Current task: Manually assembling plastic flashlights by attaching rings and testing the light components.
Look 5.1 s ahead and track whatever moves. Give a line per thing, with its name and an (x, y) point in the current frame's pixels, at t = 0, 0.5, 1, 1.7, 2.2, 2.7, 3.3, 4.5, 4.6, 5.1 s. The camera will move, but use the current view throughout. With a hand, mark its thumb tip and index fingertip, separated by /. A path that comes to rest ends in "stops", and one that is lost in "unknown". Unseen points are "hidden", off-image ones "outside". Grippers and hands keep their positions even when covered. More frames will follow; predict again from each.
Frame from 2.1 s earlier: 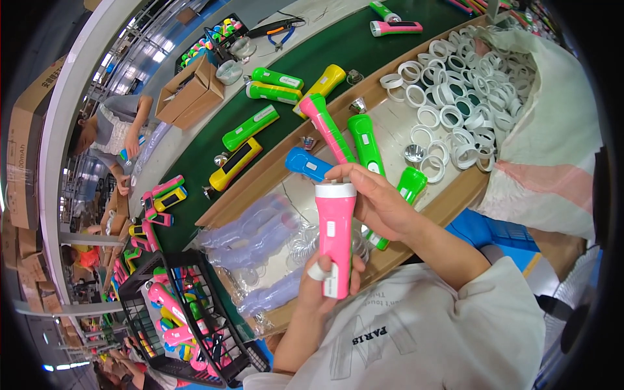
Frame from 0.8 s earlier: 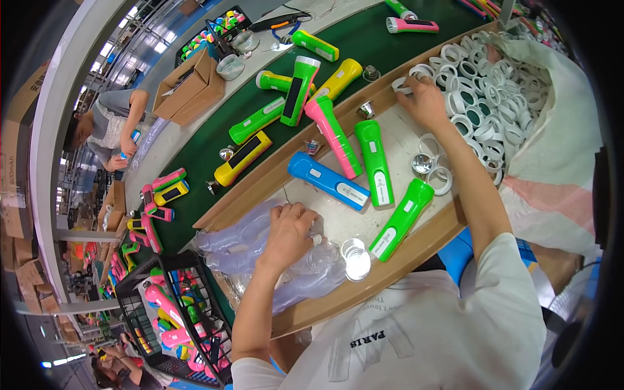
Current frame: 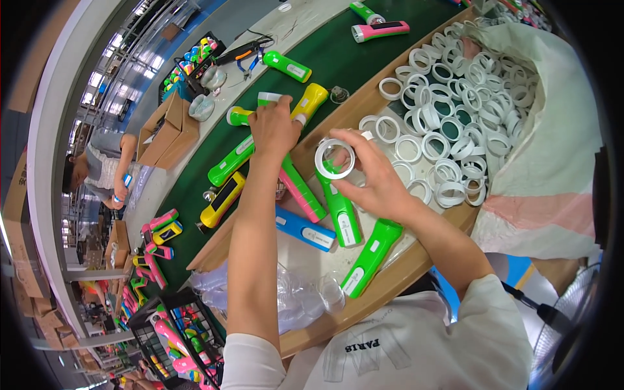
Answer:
yellow and green flashlight: (307, 105) (307, 105) (320, 107) (270, 140) (266, 215) (273, 267) (311, 314) (317, 245) (314, 256) (319, 265)
white plastic ring: (334, 159) (341, 156) (346, 153) (341, 152) (313, 214) (309, 271) hidden (318, 242) (314, 257) (311, 281)
clear plastic lens: (334, 159) (338, 154) (342, 150) (340, 149) (319, 201) (321, 252) hidden hidden hidden hidden
left hand: (302, 119)/(290, 107) (303, 132)/(296, 116) (301, 132)/(297, 123) (241, 187)/(236, 159) (239, 278)/(215, 246) (247, 322)/(228, 291) (294, 346)/(291, 305) (292, 293)/(288, 266) (289, 299)/(284, 272) (301, 318)/(306, 302)
right hand: (340, 182)/(334, 132) (344, 180)/(336, 134) (344, 176)/(341, 130) (340, 172)/(346, 123) (325, 224)/(309, 181) (341, 268)/(295, 232) (318, 348)/(297, 322) (313, 214)/(307, 233) (308, 225)/(299, 242) (305, 256)/(298, 263)

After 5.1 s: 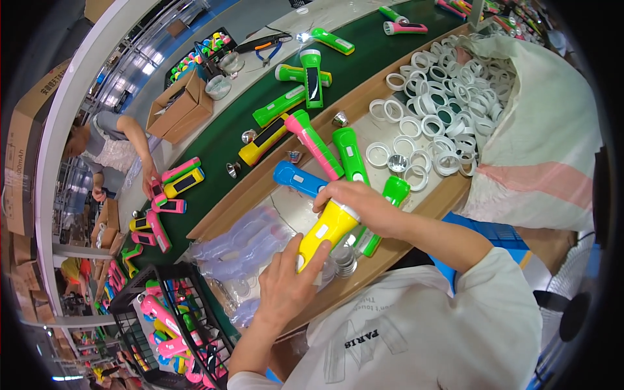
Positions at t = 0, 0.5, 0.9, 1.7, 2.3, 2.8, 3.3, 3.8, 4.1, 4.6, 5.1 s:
yellow and green flashlight: (328, 231) (327, 324) (317, 231) (340, 244) (342, 226) (348, 309) (342, 227) (345, 220) (345, 227) (342, 245) (373, 267)
white plastic ring: (345, 206) (341, 201) (338, 197) (346, 207) (357, 194) (360, 198) (364, 202) (367, 205) (364, 202) (350, 200) (379, 226)
clear plastic lens: hidden hidden hidden hidden hidden hidden hidden hidden hidden (353, 196) (382, 222)
left hand: (317, 274)/(328, 247) (314, 341)/(333, 298) (318, 267)/(312, 229) (357, 274)/(331, 239) (333, 262)/(327, 228) (340, 316)/(346, 273) (322, 268)/(331, 230) (312, 257)/(328, 219) (321, 265)/(332, 220) (343, 267)/(346, 242) (366, 294)/(375, 266)
right hand: (332, 195)/(322, 206) (368, 326)/(363, 322) (334, 190)/(314, 192) (350, 203)/(342, 193) (350, 196)/(348, 190) (370, 316)/(363, 296) (356, 193)/(342, 212) (342, 176)/(332, 199) (355, 182)/(341, 203) (368, 194)/(351, 185) (385, 227)/(381, 219)

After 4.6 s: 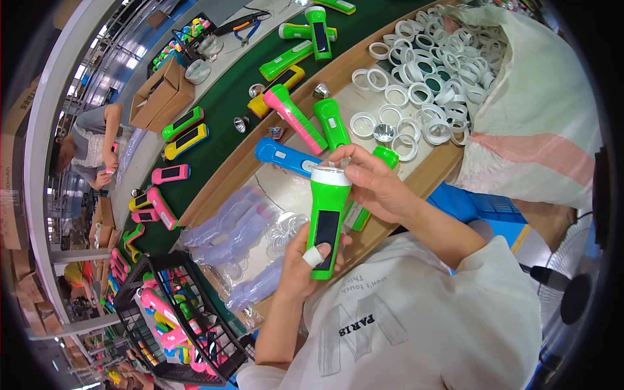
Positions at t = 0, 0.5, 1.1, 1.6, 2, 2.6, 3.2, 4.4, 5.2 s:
yellow and green flashlight: (327, 222) (362, 246) (290, 160) (248, 87) stops
green and yellow flashlight: (335, 4) (335, 4) (335, 4) outside outside (319, 193) (310, 233) stops
white plastic ring: (331, 175) (367, 202) (290, 116) (236, 68) stops
white plastic ring: hidden hidden hidden hidden hidden hidden hidden (322, 157) (318, 142)
clear plastic lens: (332, 170) (364, 197) hidden hidden hidden hidden hidden hidden hidden
clear plastic lens: hidden hidden hidden hidden hidden hidden hidden (251, 183) (318, 142)
left hand: (328, 246)/(331, 220) (353, 274)/(363, 243) (296, 178)/(291, 165) (240, 140)/(232, 133) (243, 136)/(234, 130) (247, 170)/(244, 155) (250, 199)/(248, 177) (244, 189)/(245, 180) (308, 171)/(299, 154)
right hand: (348, 167)/(330, 159) (366, 203)/(364, 193) (351, 107)/(344, 106) (353, 20)/(354, 13) (344, 7)/(342, 7) (345, 217)/(327, 206) (356, 135)/(349, 128) (327, 177)/(313, 138) (321, 165)/(311, 118)

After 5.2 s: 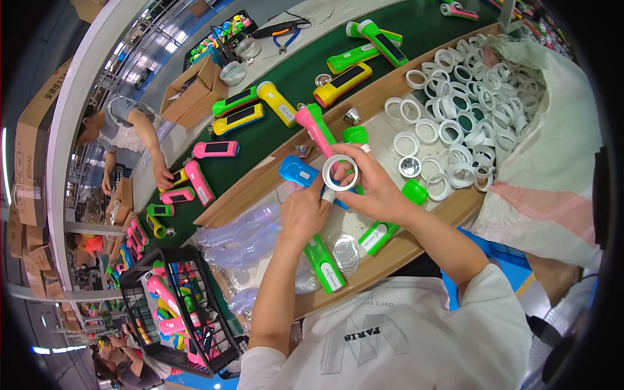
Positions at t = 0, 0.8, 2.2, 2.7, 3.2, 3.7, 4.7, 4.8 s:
blue and pink flashlight: (309, 178) (301, 193) (301, 203) (300, 193) (314, 216) (296, 229) (335, 246) (325, 249)
white plastic ring: (340, 173) (373, 141) (364, 149) (359, 159) (350, 171) (341, 191) (367, 217) (366, 219)
clear plastic lens: (340, 173) (373, 141) (363, 149) (357, 158) (348, 169) (340, 189) hidden hidden
left hand: (328, 195)/(322, 177) (347, 199)/(347, 185) (337, 220)/(326, 218) (302, 226)/(294, 211) (289, 265)/(288, 250) (256, 267)/(259, 247) (307, 275)/(328, 258) (306, 280)/(312, 258)
right hand: (340, 194)/(337, 147) (368, 161)/(372, 122) (358, 173)/(360, 129) (354, 179)/(356, 135) (345, 193)/(342, 142) (344, 220)/(326, 181) (354, 200)/(342, 208) (358, 203)/(336, 200)

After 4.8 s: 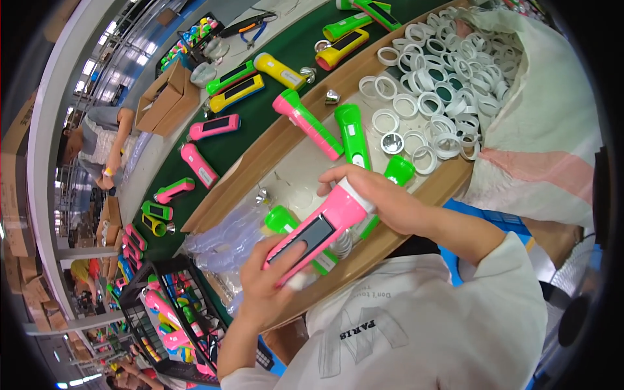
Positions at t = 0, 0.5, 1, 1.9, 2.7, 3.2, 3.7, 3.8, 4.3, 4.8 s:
blue and pink flashlight: (318, 232) (336, 251) (316, 194) (336, 203) (284, 40) (337, 23) stops
yellow and pink flashlight: (342, 49) (342, 49) (342, 49) (342, 49) (342, 49) (340, 8) outside outside (328, 51) (300, 88)
green and yellow flashlight: (348, 25) (348, 25) (348, 25) (348, 25) (348, 25) outside outside outside (361, 74) (335, 114)
green and pink solar flashlight: (230, 77) (230, 77) (230, 77) (230, 77) (230, 77) (230, 77) (254, 24) (256, 32) (241, 76) (207, 135)
yellow and blue flashlight: (236, 93) (236, 93) (236, 93) (236, 93) (236, 93) (236, 93) (236, 93) (265, 24) (240, 72) (240, 135)
pink solar flashlight: (215, 127) (215, 127) (215, 127) (215, 127) (215, 127) (215, 127) (215, 127) (215, 127) (231, 81) (258, 122)
pink and blue solar flashlight: (199, 165) (199, 165) (199, 165) (199, 165) (199, 165) (199, 165) (199, 165) (199, 165) (205, 97) (229, 110)
pink and green solar flashlight: (308, 125) (308, 125) (308, 125) (308, 125) (308, 125) (308, 125) (308, 125) (308, 125) (308, 125) (288, 133)
white plastic ring: (357, 194) (388, 224) (344, 153) (350, 158) (290, 14) (316, 16) stops
left hand: (302, 269)/(306, 245) (325, 284)/(319, 242) (314, 229)/(307, 201) (356, 238)/(334, 206) (284, 58)/(279, 54) (259, 57)/(260, 47) (277, 64)/(256, 45) (278, 79)/(264, 52) (254, 119)/(253, 87) (262, 169)/(280, 150)
right hand: (346, 180)/(323, 181) (368, 238)/(351, 206) (333, 131)/(319, 151) (357, 164)/(352, 152) (378, 39)/(371, 29) (365, 42)/(357, 27) (350, 3)/(361, 5) outside/(346, 0) (346, 98)/(349, 100) (315, 117)/(316, 109)

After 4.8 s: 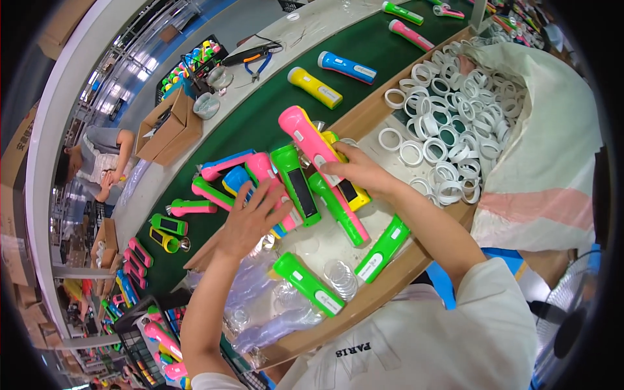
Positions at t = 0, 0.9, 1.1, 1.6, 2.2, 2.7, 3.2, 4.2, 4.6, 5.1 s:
green and yellow flashlight: (346, 174) (336, 132) (338, 145) (350, 159) stops
pink and blue solar flashlight: (227, 164) (227, 164) (227, 164) (227, 164) (227, 164) (227, 164) (227, 164) (227, 164) (227, 164) (241, 113)
green flashlight with pink underside: (339, 209) (306, 198) (300, 163) (307, 163) stops
white plastic ring: hidden hidden hidden hidden (411, 187) (388, 197) (306, 221) (325, 182) (336, 186) (332, 188)
clear plastic lens: hidden hidden hidden hidden hidden (318, 248) (325, 236) (333, 192) stops
left hand: (268, 217)/(286, 199) (333, 218)/(323, 197) (317, 181)/(311, 155) (311, 257)/(307, 244) (312, 252)/(313, 241) (310, 252)/(309, 245) (277, 215)/(272, 207) (325, 192)/(324, 182) (307, 158)/(308, 149) (255, 125)/(244, 112)
right hand: (323, 167)/(322, 157) (328, 165)/(330, 143) (342, 179)/(338, 166) (394, 258)/(379, 249) (417, 202)/(414, 189) (389, 202)/(372, 188) (331, 208)/(309, 217) (343, 167)/(327, 177) (351, 161)/(325, 171) (345, 161)/(320, 179)

